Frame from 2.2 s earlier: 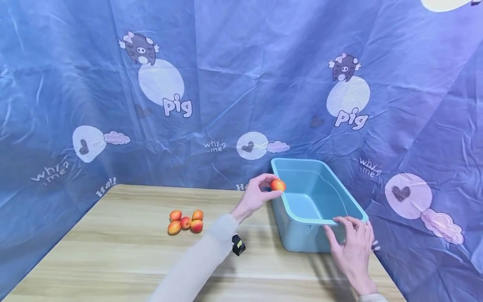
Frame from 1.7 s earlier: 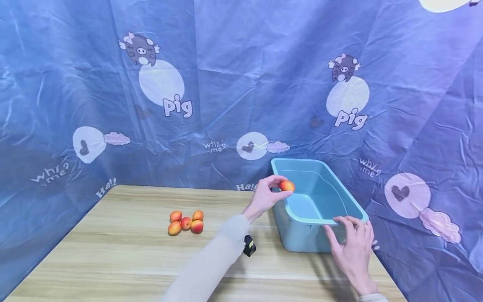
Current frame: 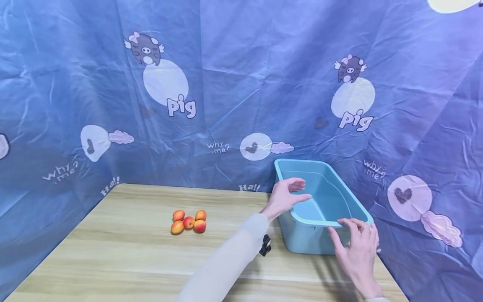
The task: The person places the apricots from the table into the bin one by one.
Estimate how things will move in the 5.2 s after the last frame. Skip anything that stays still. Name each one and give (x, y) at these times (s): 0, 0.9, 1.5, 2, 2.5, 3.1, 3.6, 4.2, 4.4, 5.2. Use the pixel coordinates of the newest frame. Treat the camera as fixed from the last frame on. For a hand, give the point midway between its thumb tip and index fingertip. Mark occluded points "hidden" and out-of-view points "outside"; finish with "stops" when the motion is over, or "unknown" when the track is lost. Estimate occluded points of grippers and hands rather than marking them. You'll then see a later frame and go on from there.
left hand: (316, 190) (294, 192) (274, 196) (253, 206) (230, 206) (210, 208) (195, 208) (184, 217) (183, 225) (181, 233)

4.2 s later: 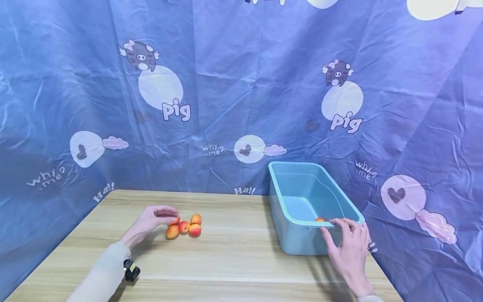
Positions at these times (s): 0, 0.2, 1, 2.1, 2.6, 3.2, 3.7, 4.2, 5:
orange-red apricot: (172, 232) (172, 232) (170, 233) (165, 236) (166, 233) (169, 222) (174, 219) (182, 214) (192, 206)
left hand: (178, 218) (177, 225) (175, 234) (172, 240) (171, 236) (173, 225) (180, 223) (187, 218) (197, 209)

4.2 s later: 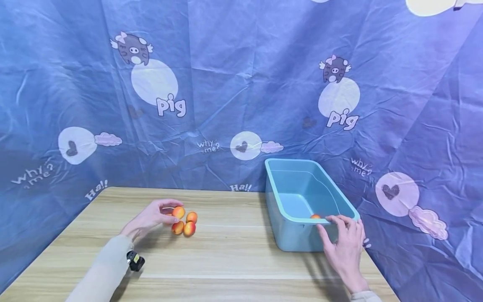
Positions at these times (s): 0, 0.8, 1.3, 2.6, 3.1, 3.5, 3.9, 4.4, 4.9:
orange-red apricot: (178, 212) (188, 204) (198, 200) (247, 190) (268, 189) (280, 190) (288, 188) (296, 188) (301, 189)
left hand: (183, 215) (193, 206) (203, 203) (253, 192) (276, 191) (289, 193) (299, 190) (307, 190) (310, 191)

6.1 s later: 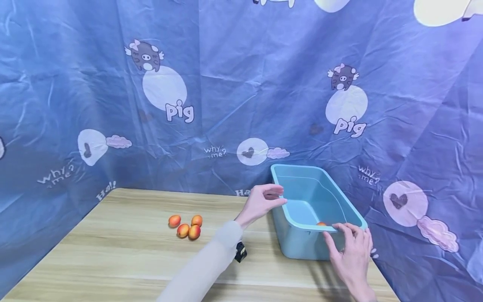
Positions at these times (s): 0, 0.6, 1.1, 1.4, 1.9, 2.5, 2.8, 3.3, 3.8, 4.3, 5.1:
left hand: (292, 196) (264, 203) (241, 203) (231, 202) (217, 203) (199, 205) (190, 205) (179, 210) (176, 219) (177, 222) (180, 219)

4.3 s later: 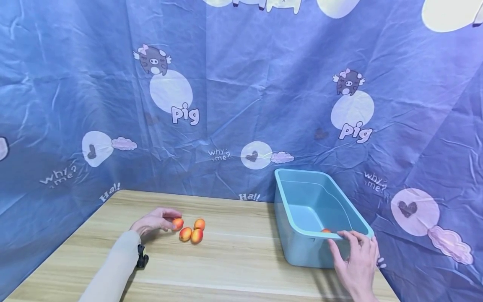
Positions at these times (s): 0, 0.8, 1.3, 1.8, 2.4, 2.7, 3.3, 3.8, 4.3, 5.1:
orange-red apricot: (177, 223) (177, 218) (181, 214) (184, 214) (199, 208) (208, 203) (224, 199) (234, 196) (245, 195) (272, 195)
left hand: (180, 224) (183, 221) (186, 218) (189, 216) (204, 211) (215, 208) (232, 204) (241, 199) (253, 198) (280, 197)

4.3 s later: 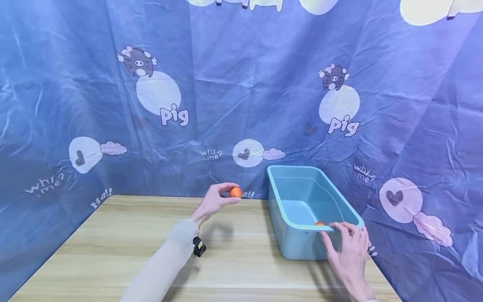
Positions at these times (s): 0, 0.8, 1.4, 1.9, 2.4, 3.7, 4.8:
orange-red apricot: (235, 193) (262, 192) (280, 194) (284, 196) (293, 200) hidden hidden
left hand: (244, 195) (271, 193) (289, 195) (293, 196) (302, 202) (286, 200) (242, 206)

